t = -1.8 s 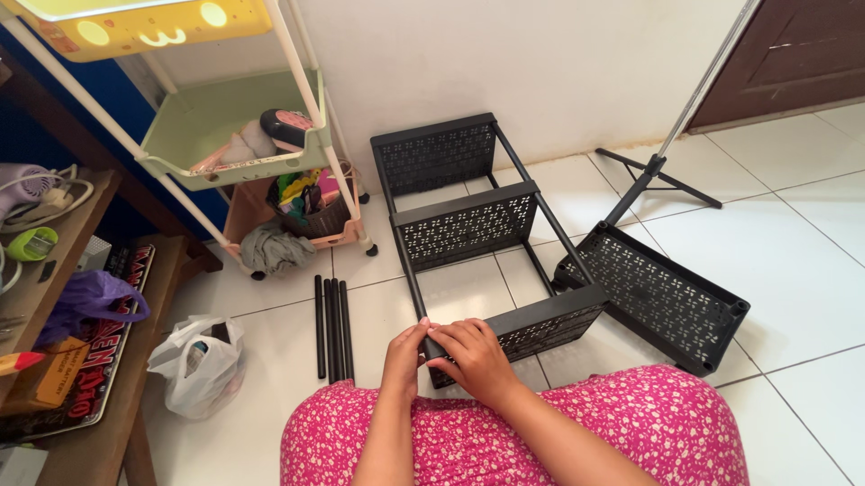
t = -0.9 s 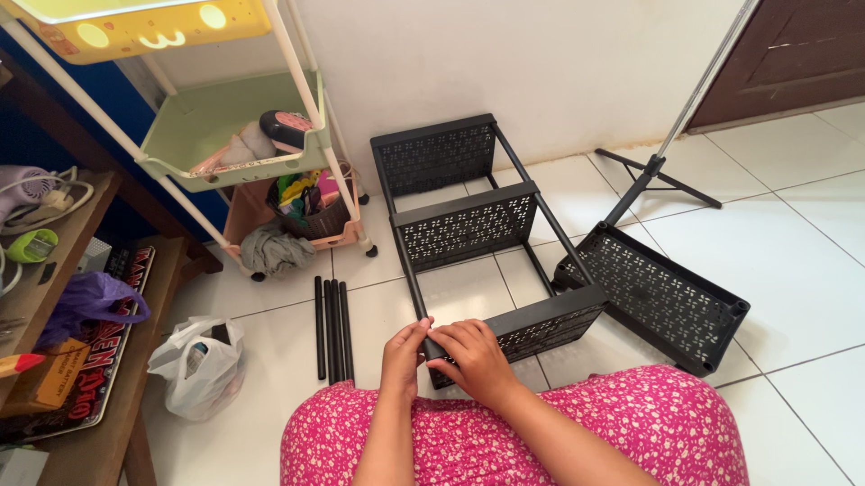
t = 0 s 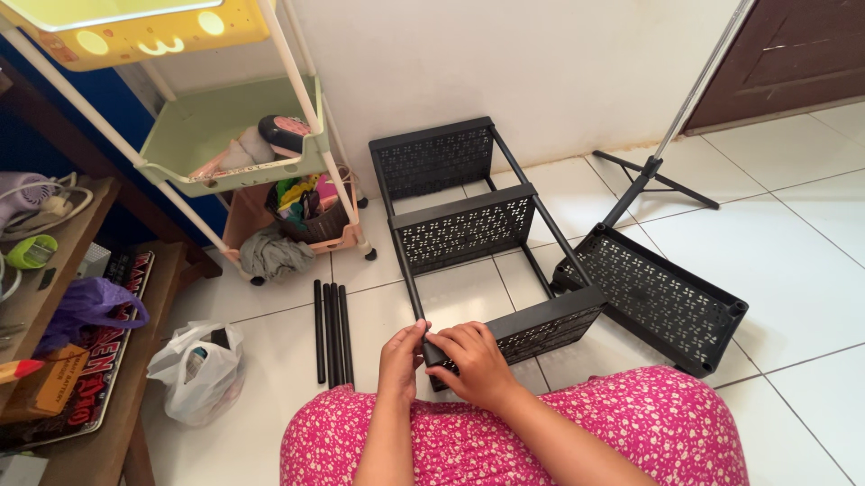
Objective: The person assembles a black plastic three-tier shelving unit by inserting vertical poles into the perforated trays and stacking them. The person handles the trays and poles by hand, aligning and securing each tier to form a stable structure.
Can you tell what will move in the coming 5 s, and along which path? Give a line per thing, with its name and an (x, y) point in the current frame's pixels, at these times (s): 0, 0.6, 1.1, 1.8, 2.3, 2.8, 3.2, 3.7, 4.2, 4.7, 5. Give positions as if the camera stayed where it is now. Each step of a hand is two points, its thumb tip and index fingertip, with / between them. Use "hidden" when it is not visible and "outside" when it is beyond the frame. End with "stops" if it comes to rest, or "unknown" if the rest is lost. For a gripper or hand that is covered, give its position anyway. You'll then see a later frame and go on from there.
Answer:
left hand: (420, 322)/(429, 326) (421, 322)/(429, 326) (423, 324)/(431, 328) (426, 325)/(431, 332) (428, 324)/(432, 335) (426, 323)/(427, 336) (428, 323)/(428, 327) (424, 322)/(409, 307) stops
right hand: (430, 371)/(430, 336) (435, 379)/(437, 348) (433, 377)/(437, 348) (434, 371)/(439, 339) (435, 366)/(438, 332) (433, 362)/(438, 329) (438, 362)/(441, 324) (451, 347)/(453, 310) (569, 292)/(604, 298) (567, 290)/(600, 298) (563, 288)/(600, 296)

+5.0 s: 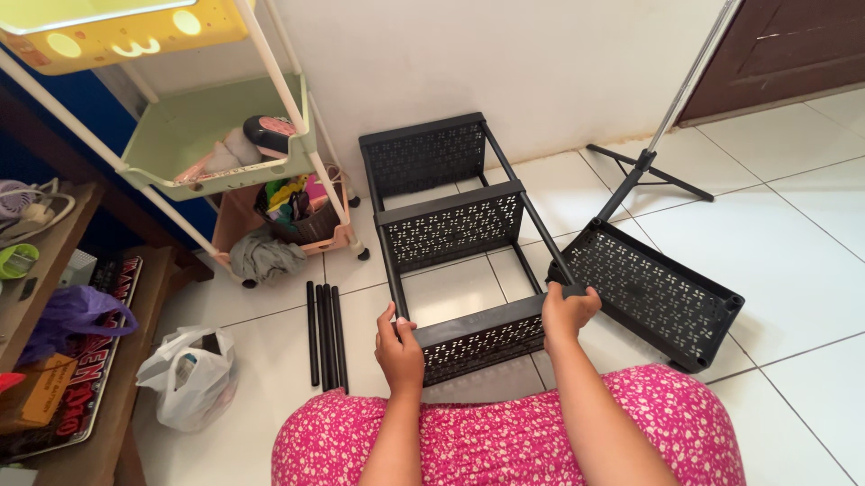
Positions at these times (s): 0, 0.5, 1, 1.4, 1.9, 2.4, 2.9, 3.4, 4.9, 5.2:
black three-tier shelving unit: (453, 235) (449, 237) (455, 236) (460, 234) (462, 231) (466, 225) (468, 216) stops
left hand: (401, 320)/(393, 304) (395, 320)/(401, 316) (390, 321)/(408, 312) (398, 321)/(410, 311) (416, 344)/(427, 348) (409, 336)/(419, 340) (404, 326)/(413, 326) (394, 319)/(410, 319) (436, 290)/(428, 279) (435, 281)/(436, 259)
right hand: (552, 282)/(590, 289) (510, 285)/(564, 255) (429, 368)/(411, 340) (428, 350)/(403, 340) (431, 351)/(415, 342) (441, 336)/(430, 321) (458, 315)/(459, 295) (467, 306)/(476, 283) (537, 291)/(566, 268) (538, 291)/(568, 269)

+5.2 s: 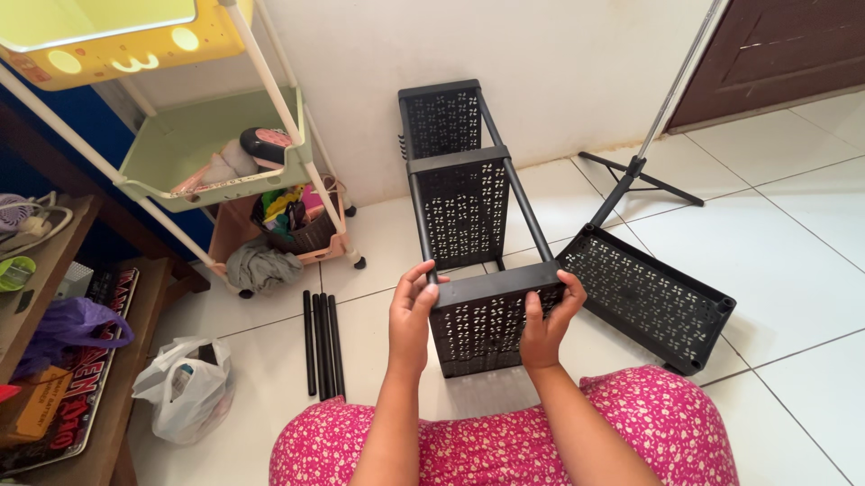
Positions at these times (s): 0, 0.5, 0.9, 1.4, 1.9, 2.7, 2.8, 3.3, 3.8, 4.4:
black three-tier shelving unit: (462, 217) (459, 217) (441, 220) (441, 221) (442, 221) (441, 220) (441, 220) (439, 216) (437, 221) (432, 217)
left hand: (431, 286)/(432, 264) (426, 283)/(423, 270) (421, 291)/(415, 280) (425, 285)/(420, 282) (423, 286)/(422, 278) (414, 284)/(426, 274) (411, 284)/(427, 275) (408, 283)/(423, 273) (431, 301)/(420, 272) (427, 301)/(416, 269)
right hand: (532, 295)/(561, 273) (531, 297)/(559, 274) (522, 294)/(553, 266) (486, 306)/(550, 264) (487, 305)/(551, 265) (486, 304)/(550, 265) (485, 304)/(549, 265) (491, 298)/(545, 266) (545, 276)/(539, 255) (542, 272)/(536, 253)

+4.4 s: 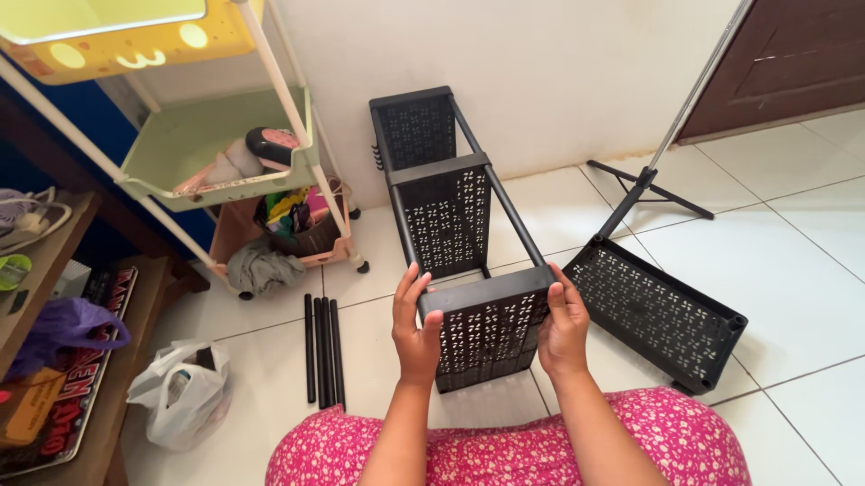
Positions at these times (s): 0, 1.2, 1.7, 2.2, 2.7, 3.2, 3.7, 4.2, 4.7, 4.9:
left hand: (440, 312)/(428, 278) (439, 337)/(421, 307) (439, 338)/(419, 310) (457, 340)/(442, 311) (431, 307)/(436, 284) (428, 301)/(421, 269) (423, 298)/(425, 270) (435, 324)/(411, 285) (441, 342)/(425, 318) (444, 343)/(424, 316)
right hand: (556, 285)/(550, 266) (558, 288)/(536, 281) (558, 288)/(538, 284) (555, 295)/(556, 277) (559, 291)/(550, 272) (546, 286)/(540, 260) (545, 280)/(539, 255) (551, 291)/(532, 281) (500, 326)/(537, 309) (502, 325)/(539, 310)

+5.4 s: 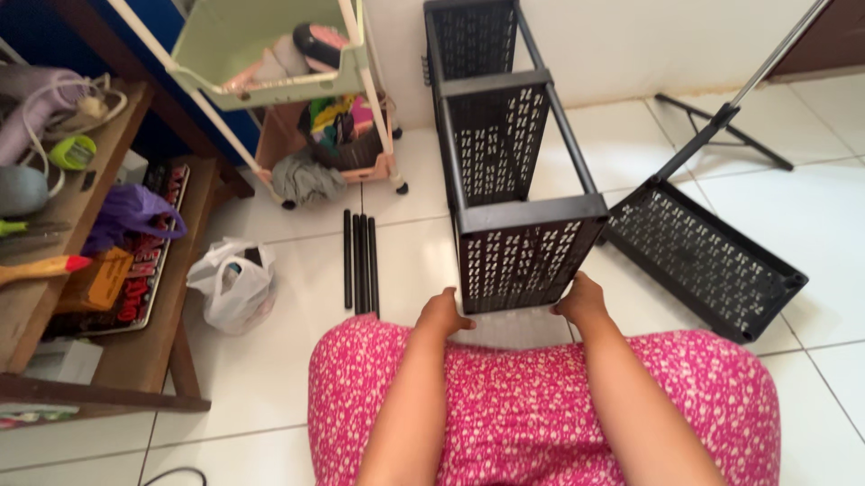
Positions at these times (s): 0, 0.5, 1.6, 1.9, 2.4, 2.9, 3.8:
black three-tier shelving unit: (496, 149) (499, 144) (495, 139) (498, 145) (493, 148) (515, 121) (512, 99)
left hand: (476, 318)/(457, 282) (473, 310)/(463, 308) (471, 301)/(459, 296) (450, 289)/(451, 280) (456, 194)/(466, 197) (468, 232)/(472, 225) (473, 245)/(471, 231)
right hand: (548, 310)/(570, 276) (549, 303)/(558, 291) (548, 295)/(553, 280) (611, 229)/(599, 219) (593, 193)/(570, 186) (580, 225)/(580, 226) (582, 234)/(579, 230)

